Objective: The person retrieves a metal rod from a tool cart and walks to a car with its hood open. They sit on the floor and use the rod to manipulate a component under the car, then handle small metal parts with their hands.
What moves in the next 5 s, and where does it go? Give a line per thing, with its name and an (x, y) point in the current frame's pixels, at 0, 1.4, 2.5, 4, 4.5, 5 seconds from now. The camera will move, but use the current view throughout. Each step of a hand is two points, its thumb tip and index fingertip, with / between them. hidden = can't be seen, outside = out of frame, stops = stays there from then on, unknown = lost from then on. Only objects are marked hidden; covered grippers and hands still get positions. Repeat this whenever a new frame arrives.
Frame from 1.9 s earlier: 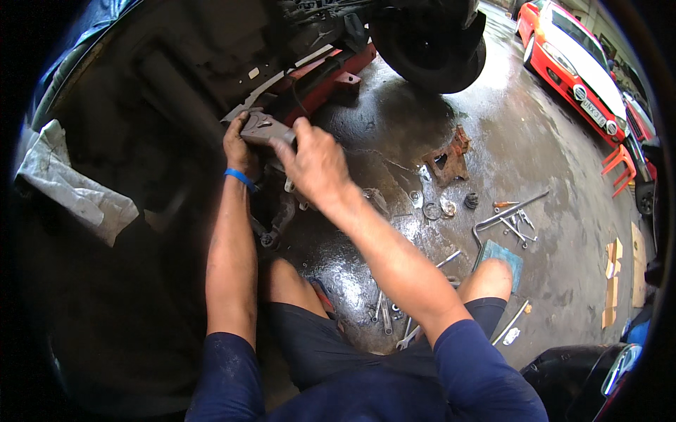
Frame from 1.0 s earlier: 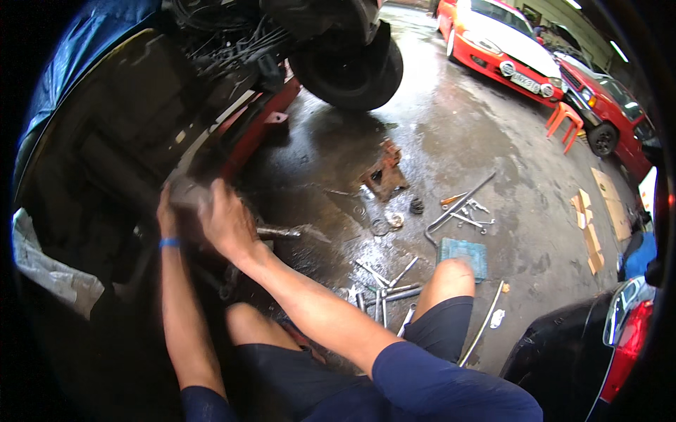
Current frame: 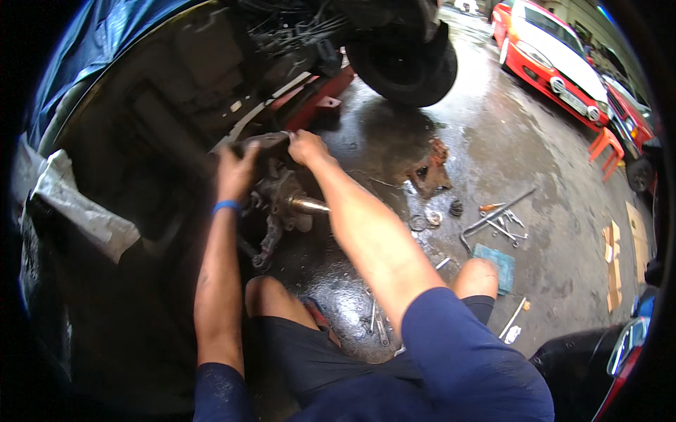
heavy grey metal hammer-like tool: (261, 141) (383, 188) hidden hidden hidden hidden
left hand: (248, 146)/(236, 146) (373, 205)/(372, 161) (298, 299)/(294, 300) (305, 290)/(297, 287) (303, 288)/(298, 284) (304, 293)/(298, 292)
right hand: (287, 136)/(291, 142) (375, 219)/(382, 165) (420, 320)/(443, 307) (414, 312)/(435, 302) (418, 316)/(443, 303) (417, 317)/(442, 303)

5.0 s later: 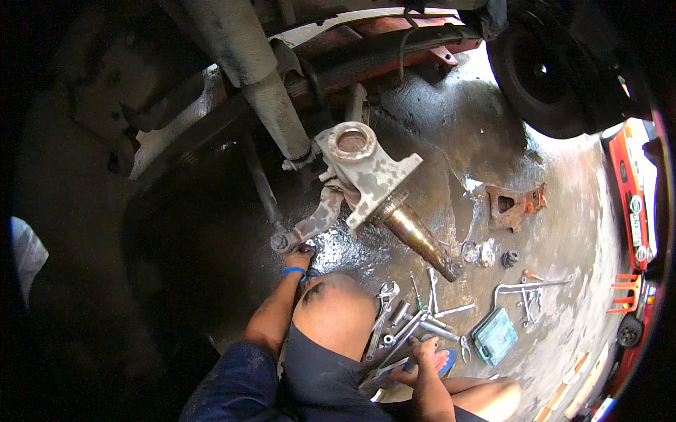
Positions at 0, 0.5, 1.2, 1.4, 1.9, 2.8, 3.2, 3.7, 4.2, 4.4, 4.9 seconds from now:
short chrome socket: hidden hidden (379, 326) (416, 336) (445, 327) (476, 310) (476, 313) (472, 312) (471, 312) (469, 317) (462, 324)
left hand: (310, 251)/(304, 246) (284, 264)/(297, 267) (354, 323)/(384, 318) (402, 339)/(421, 328) (440, 340)/(450, 321) (428, 328)/(434, 314) (436, 334)/(445, 323) (434, 331)/(440, 316) stops
right hand: (410, 340)/(438, 338) (399, 335)/(427, 337) (422, 311)/(432, 306) (445, 322)/(449, 306) (436, 343)/(454, 320) (485, 321)/(471, 308) (484, 322)/(472, 312) (480, 322)/(467, 310) (478, 322)/(467, 309) (476, 329)/(469, 312) (457, 338)/(470, 315)

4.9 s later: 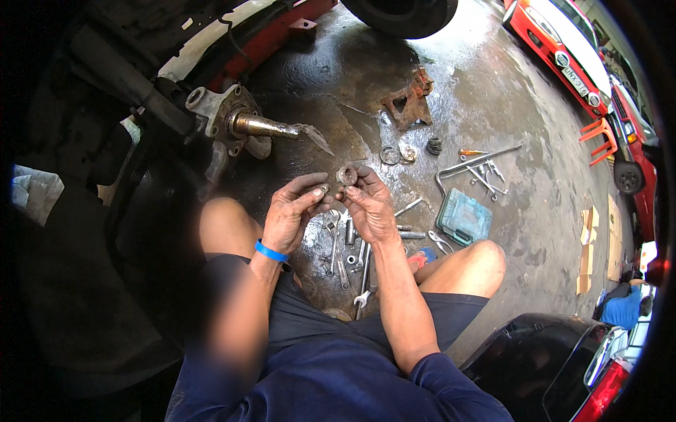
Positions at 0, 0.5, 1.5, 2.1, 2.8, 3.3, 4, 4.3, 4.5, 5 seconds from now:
short chrome socket: (346, 176) (344, 178) (340, 183) (344, 181) (347, 181) (354, 174) (337, 188) stops
left hand: (318, 192)/(323, 176) (325, 196)/(329, 178) (332, 202)/(336, 185) (328, 199)/(332, 186) (321, 193)/(323, 181) (313, 185)/(320, 178) (325, 190)/(329, 182) stops
right hand: (349, 189)/(350, 167) (342, 194)/(350, 168) (334, 199)/(341, 170) (336, 194)/(347, 171) (346, 193)/(349, 171) (345, 189)/(355, 166) (333, 202)/(337, 179) (333, 201)/(339, 177) (333, 201)/(338, 178) (338, 195)/(343, 172)

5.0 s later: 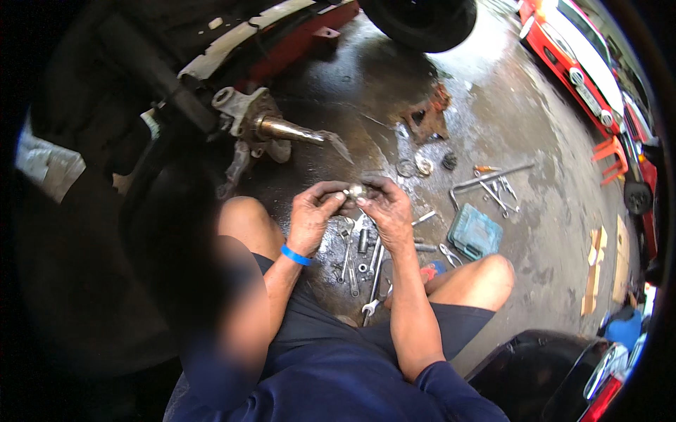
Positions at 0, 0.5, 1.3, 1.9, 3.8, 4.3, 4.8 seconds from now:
short chrome socket: (357, 192) (350, 195) (326, 195) (331, 194) (367, 209) (368, 210) (370, 214)
small metal nut: (345, 193) (342, 205) (318, 213) (323, 210) hidden (348, 215) (350, 217)
short thin metal rod: hidden hidden (379, 241) (379, 241) (381, 212) (381, 214) (381, 219)
left hand: (342, 195)/(347, 187) (333, 188)/(348, 193) (309, 187)/(328, 198) (316, 188)/(333, 193) (361, 210)/(367, 199) (367, 217)/(369, 200) (368, 222)/(370, 202)
right hand: (358, 202)/(363, 180) (349, 206)/(354, 185) (368, 259)/(369, 259) (371, 259)/(371, 258) (386, 219)/(390, 208) (389, 214)/(392, 217) (385, 218)/(389, 214)

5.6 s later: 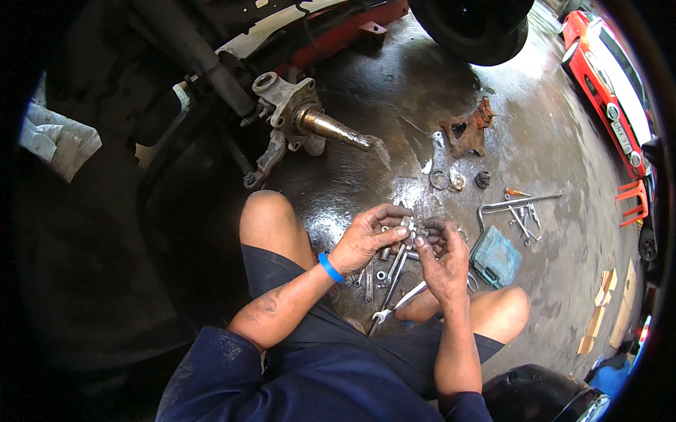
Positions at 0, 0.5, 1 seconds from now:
left hand: (404, 234)/(410, 216) (404, 235)/(409, 217) (397, 225)/(407, 234)

